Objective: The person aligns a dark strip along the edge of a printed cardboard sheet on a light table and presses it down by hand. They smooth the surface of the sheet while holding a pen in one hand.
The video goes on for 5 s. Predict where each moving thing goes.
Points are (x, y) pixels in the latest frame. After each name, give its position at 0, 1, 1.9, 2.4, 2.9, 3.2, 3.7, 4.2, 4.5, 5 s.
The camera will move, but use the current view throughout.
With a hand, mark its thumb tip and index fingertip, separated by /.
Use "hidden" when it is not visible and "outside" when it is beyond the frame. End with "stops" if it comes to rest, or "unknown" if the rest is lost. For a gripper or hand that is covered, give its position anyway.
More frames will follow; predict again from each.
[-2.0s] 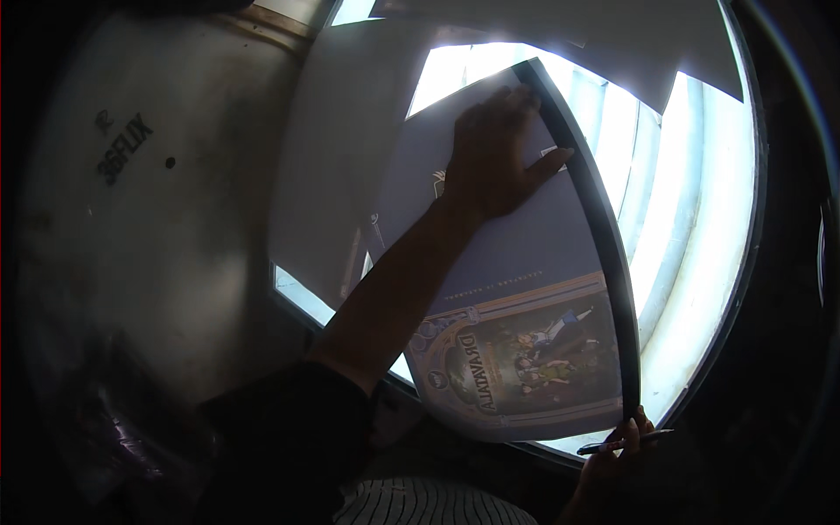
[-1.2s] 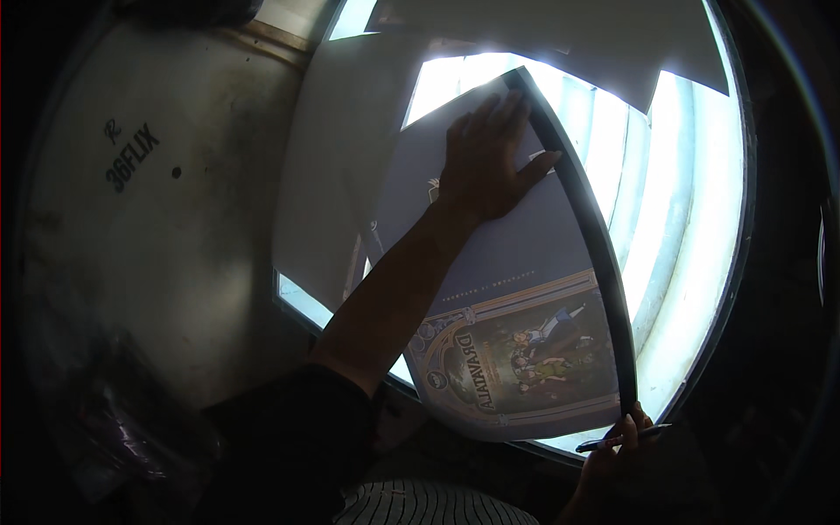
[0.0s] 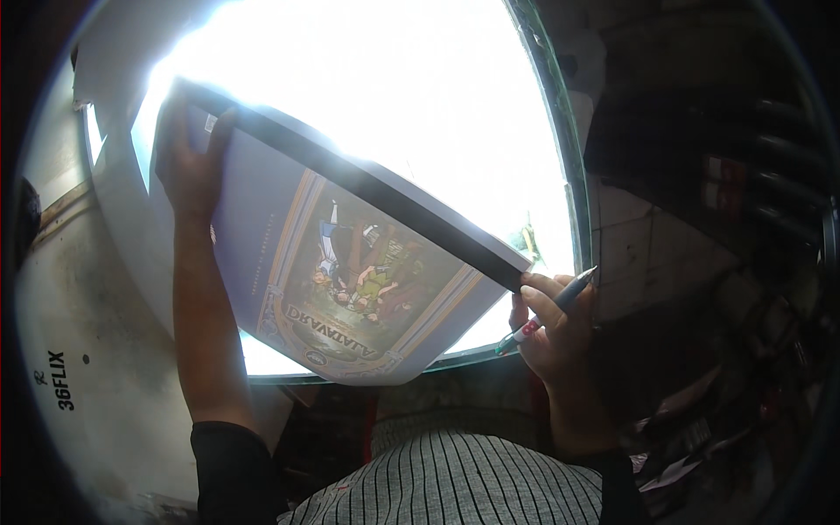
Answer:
long dark ruler strip: (354, 177) (356, 181) (348, 174) (350, 173) (352, 173) (328, 179) (324, 137) (331, 133) (332, 136) (328, 128)
multicolor pen: (546, 312) (544, 311) (545, 313) (545, 313) (545, 313) (533, 310) (554, 303) (561, 297) stops
right hand: (518, 295)/(528, 287) (517, 293)/(523, 288) (517, 296)/(523, 290) (517, 295)/(521, 289) (517, 296)/(523, 290) (504, 299)/(503, 289) (530, 290)/(538, 280) (541, 285)/(541, 279) (544, 287)/(543, 281) (538, 289)/(547, 271)

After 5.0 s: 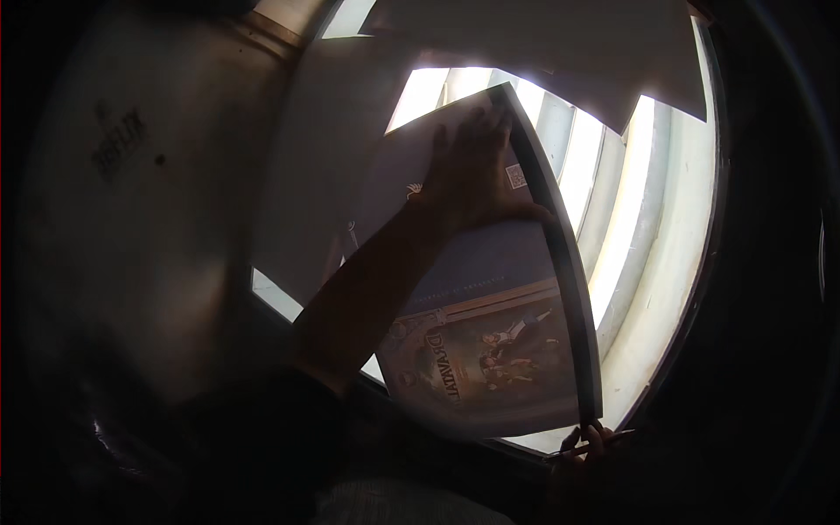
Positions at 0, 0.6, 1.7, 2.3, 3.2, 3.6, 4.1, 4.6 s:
long dark ruler strip: (564, 249) hidden (551, 246) (553, 231) (562, 300) (561, 302) (560, 296) (565, 284)
multicolor pen: (591, 446) (554, 94) (636, 321) (599, 377) (622, 435) (619, 443) (621, 442) (632, 364)
right hand: (580, 432)/(597, 425) (530, 89)/(535, 78) (588, 291)/(595, 285) (571, 361)/(575, 359) (606, 411)/(608, 414) (603, 420)/(607, 423) (604, 422)/(607, 427) (602, 359)/(609, 364)

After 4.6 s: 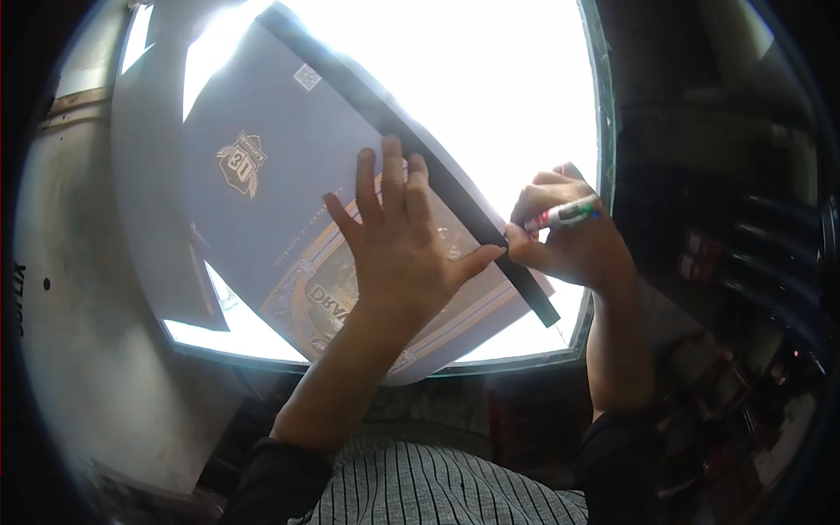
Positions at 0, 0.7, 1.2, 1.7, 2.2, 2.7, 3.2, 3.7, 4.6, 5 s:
long dark ruler strip: (427, 161) (412, 122) (377, 129) (447, 123) (552, 136) (449, 164) (413, 182) (421, 182) (407, 188) (404, 196)
multicolor pen: (558, 217) outside (493, 157) (588, 305) (611, 345) (541, 354) (531, 355) (533, 355) (536, 355) (529, 363)
purple printed cover sheet: (322, 217) (322, 217) (322, 217) (349, 183) (383, 153) stops
left hand: (488, 248)/(413, 156) (505, 248)/(434, 160) (423, 224)/(347, 155) (392, 222)/(354, 138) (374, 183)/(340, 114) (351, 135)/(319, 84) (357, 129)/(314, 72) unknown
right hand: (516, 225)/(527, 228) (333, 37)/(352, 28) (471, 131)/(468, 96) (551, 296)/(610, 264) (602, 316)/(613, 307) (520, 336)/(537, 327) (511, 339)/(531, 327) (514, 337)/(533, 326) (518, 340)/(533, 328) (517, 347)/(526, 334)

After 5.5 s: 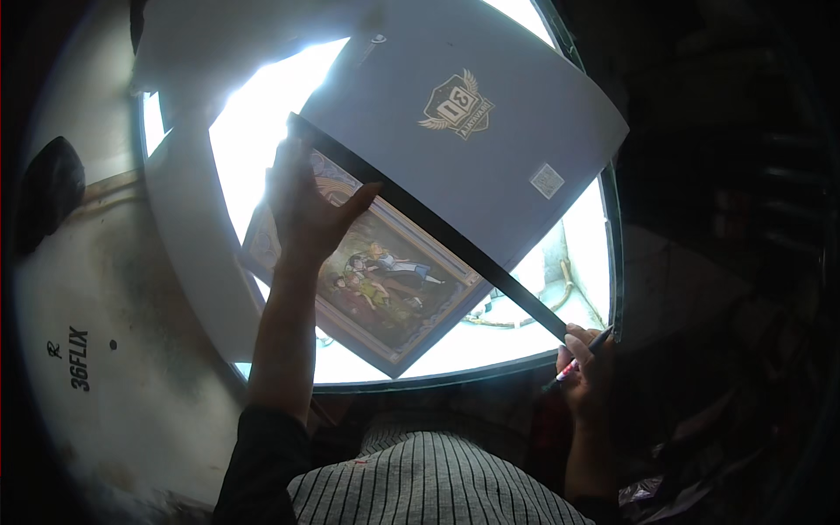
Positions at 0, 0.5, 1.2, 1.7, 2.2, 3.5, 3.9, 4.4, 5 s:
long dark ruler strip: (436, 226) (411, 203) (419, 204) (441, 228) (422, 228) hidden (427, 230) (420, 231) (417, 215)
multicolor pen: (577, 361) (380, 114) (408, 148) (589, 348) (557, 358) hidden (563, 356) (560, 353) (567, 354)
right hand: (562, 349)/(570, 332) (352, 117)/(353, 105) (384, 156)/(379, 143) (565, 339)/(572, 319) (545, 341)/(542, 332) unknown

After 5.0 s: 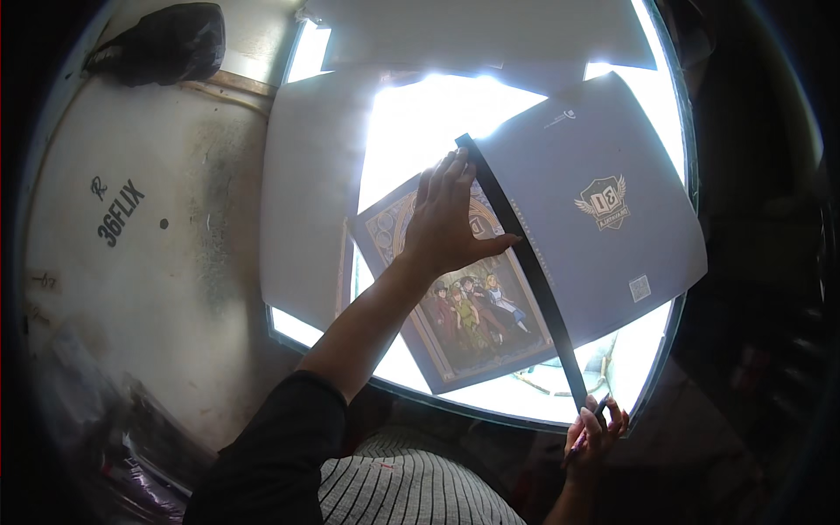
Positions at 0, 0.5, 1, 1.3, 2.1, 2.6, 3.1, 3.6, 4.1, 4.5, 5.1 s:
long dark ruler strip: (532, 269) (530, 267) (532, 268) (528, 269) (531, 284) (532, 284) (532, 284) (535, 290) (533, 266) (536, 276) (540, 290)
multicolor pen: (585, 432) (587, 431) (586, 431) (584, 432) (581, 429) (582, 430) (581, 433) (603, 427) (528, 157) (517, 153) (630, 444)
left hand: (513, 240)/(472, 158) (513, 241)/(471, 164) (514, 242)/(474, 163) (511, 241)/(471, 162) (512, 235)/(481, 159) (511, 234)/(482, 159) (510, 234)/(481, 160) (509, 244)/(489, 160) (518, 252)/(474, 160) unknown
right hand: (584, 413)/(584, 408) (584, 414)/(585, 408) (585, 415)/(586, 409) (583, 415)/(583, 409) (578, 414)/(579, 408) (579, 413)/(582, 406) (577, 413)/(582, 407) (592, 412)/(604, 396) (503, 158)/(506, 147) (489, 150)/(490, 143) (604, 428)/(615, 420)

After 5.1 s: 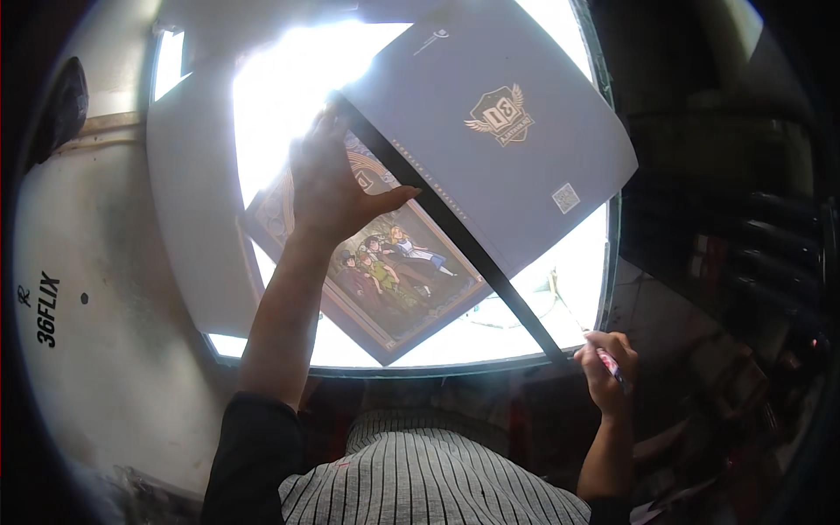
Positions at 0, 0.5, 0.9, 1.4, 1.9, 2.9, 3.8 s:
long dark ruler strip: (453, 227) (448, 217) (458, 199) (465, 198) (509, 184) (430, 196) (413, 199)
multicolor pen: (605, 358) (553, 357) (550, 346) (546, 344) (569, 342) (543, 322) (547, 317)
purple printed cover sheet: (433, 184) (434, 178) (412, 136) outside (295, 28) stops
purple printed cover sheet: hidden hidden hidden hidden (302, 262) (362, 269) (361, 274)
left hand: (412, 188)/(349, 106) (381, 171)/(312, 120) (320, 87)/(289, 62) (290, 34)/(278, 26) (402, 310)/(348, 275) (377, 156)/(352, 116) (361, 168)/(320, 128)
right hand: (571, 350)/(580, 339) (542, 343)/(545, 329) (536, 344)/(552, 321) (530, 343)/(554, 321) (561, 341)/(565, 324) (524, 318)/(525, 308) (528, 329)/(532, 299)

